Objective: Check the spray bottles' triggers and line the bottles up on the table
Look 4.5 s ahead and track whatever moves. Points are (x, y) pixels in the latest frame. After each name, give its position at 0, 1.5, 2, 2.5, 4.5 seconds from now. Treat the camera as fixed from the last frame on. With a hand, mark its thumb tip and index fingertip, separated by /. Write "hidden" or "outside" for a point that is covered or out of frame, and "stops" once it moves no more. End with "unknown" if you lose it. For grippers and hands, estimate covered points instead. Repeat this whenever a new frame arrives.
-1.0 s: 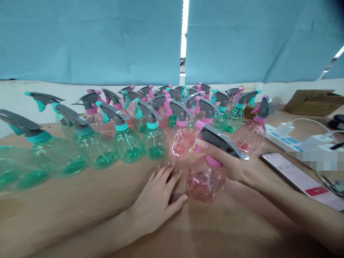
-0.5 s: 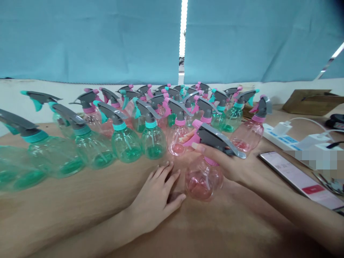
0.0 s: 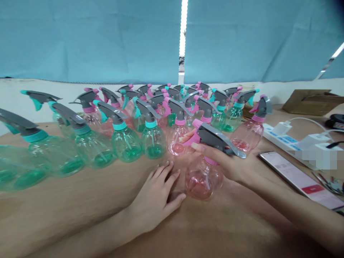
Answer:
right hand: (196, 149)/(196, 148) (195, 147)/(198, 152) (195, 148)/(200, 150) (191, 150)/(192, 150) (192, 158)/(194, 153)

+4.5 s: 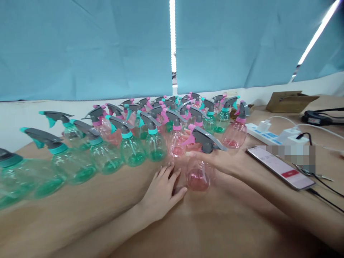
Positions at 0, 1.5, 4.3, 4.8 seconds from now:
pink spray bottle with grey head: (200, 167) (216, 131) (213, 132) (213, 132)
pink spray bottle with grey head: (236, 131) (236, 131) (188, 183) (184, 178)
left hand: (185, 188)/(181, 172) (204, 179)/(204, 167) (198, 217)/(185, 168) (176, 201)/(171, 175)
right hand: (189, 153)/(190, 151) (213, 124)/(217, 121) (174, 160)/(174, 156) (173, 159)/(180, 161)

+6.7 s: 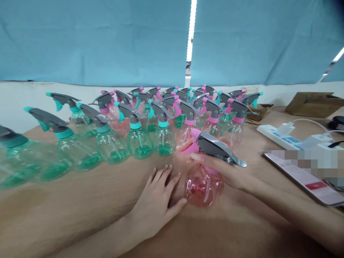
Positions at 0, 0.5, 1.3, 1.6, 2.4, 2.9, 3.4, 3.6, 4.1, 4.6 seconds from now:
right hand: (192, 156)/(188, 152) (194, 157)/(197, 157) unknown

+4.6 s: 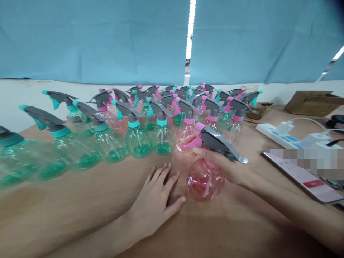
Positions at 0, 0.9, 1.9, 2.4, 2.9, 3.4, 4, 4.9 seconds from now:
right hand: (196, 152)/(194, 150) (196, 155)/(192, 153) (196, 154)/(195, 155) (193, 152)/(196, 151) (193, 151)/(197, 154) (194, 151)/(193, 150) (195, 149)/(200, 154) (194, 162)/(202, 157)

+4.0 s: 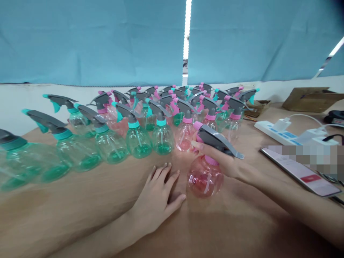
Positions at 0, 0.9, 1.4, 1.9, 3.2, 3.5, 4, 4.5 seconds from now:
pink spray bottle with grey head: (206, 169) (206, 170) (240, 171) (276, 131) (249, 129) stops
left hand: (183, 196)/(179, 175) (183, 190)/(180, 173) (201, 184)/(198, 170) (232, 178)/(229, 165) (205, 187)/(206, 172) (147, 204)/(151, 187) (31, 235)/(43, 218) (4, 182)/outside
right hand: (193, 148)/(198, 152) (193, 159)/(201, 155) (239, 169)/(235, 160) (281, 121)/(280, 128) (264, 124)/(274, 113) (185, 193)/(182, 173) (16, 236)/(18, 207) outside

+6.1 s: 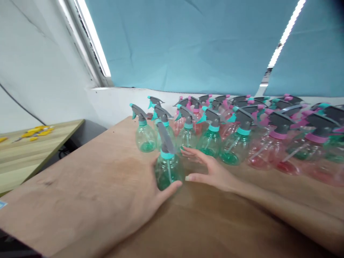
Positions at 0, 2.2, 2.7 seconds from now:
green spray bottle with grey head: (168, 167) (288, 166) (286, 165)
left hand: (177, 179)/(166, 155) (246, 192)/(239, 173) (245, 192)/(238, 174)
right hand: (186, 178)/(182, 147) (271, 148)/(268, 148) (267, 146)/(258, 143)

